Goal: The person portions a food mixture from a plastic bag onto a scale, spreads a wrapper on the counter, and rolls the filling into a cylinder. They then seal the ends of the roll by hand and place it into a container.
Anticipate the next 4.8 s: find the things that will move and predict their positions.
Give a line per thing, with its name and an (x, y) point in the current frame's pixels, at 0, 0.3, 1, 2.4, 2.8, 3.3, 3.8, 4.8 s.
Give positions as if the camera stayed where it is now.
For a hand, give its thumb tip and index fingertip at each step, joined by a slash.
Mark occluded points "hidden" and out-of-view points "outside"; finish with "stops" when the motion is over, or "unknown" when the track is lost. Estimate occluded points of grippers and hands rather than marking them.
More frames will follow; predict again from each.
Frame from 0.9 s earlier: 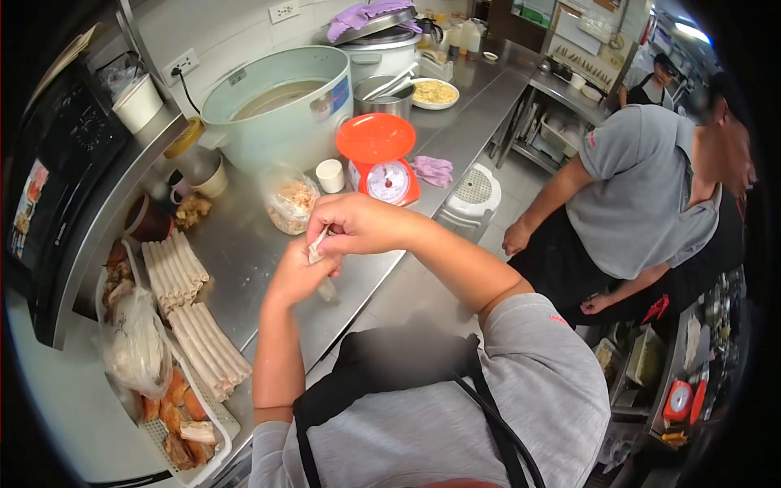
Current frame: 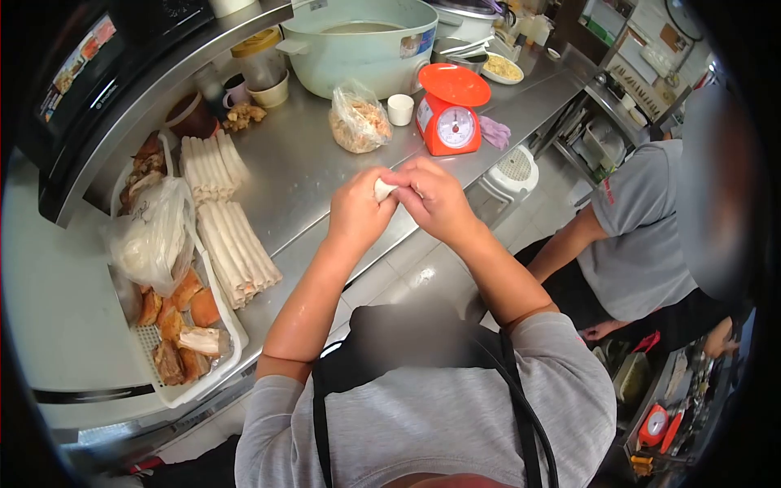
long white spring roll: (383, 199) (420, 196) (454, 209) (451, 215) (445, 202) (424, 180) (433, 206) (317, 148)
left hand: (395, 192)/(389, 175) (438, 194)/(428, 179) (477, 198)/(472, 187) (478, 182)/(477, 186) (417, 125)/(452, 147) (325, 125)/(357, 134) (422, 197)/(452, 205) (295, 132)/(322, 135)
right hand: (397, 194)/(391, 176) (433, 183)/(434, 181) (484, 192)/(480, 182) (465, 225)/(470, 188) (441, 240)/(436, 220) (483, 215)/(476, 192) (452, 175)/(439, 147) (409, 127)/(411, 113)

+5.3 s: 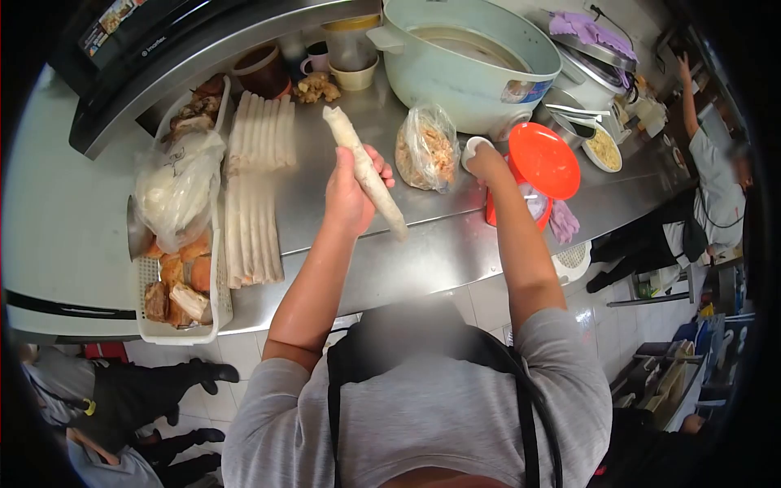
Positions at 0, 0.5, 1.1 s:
long white spring roll: (365, 171) (363, 177) (273, 199)
left hand: (334, 146)/(371, 153) (325, 149)/(372, 153) (230, 183)/(277, 179)
right hand: (473, 160)/(476, 155) (403, 206)/(368, 185) (330, 226)/(284, 217)

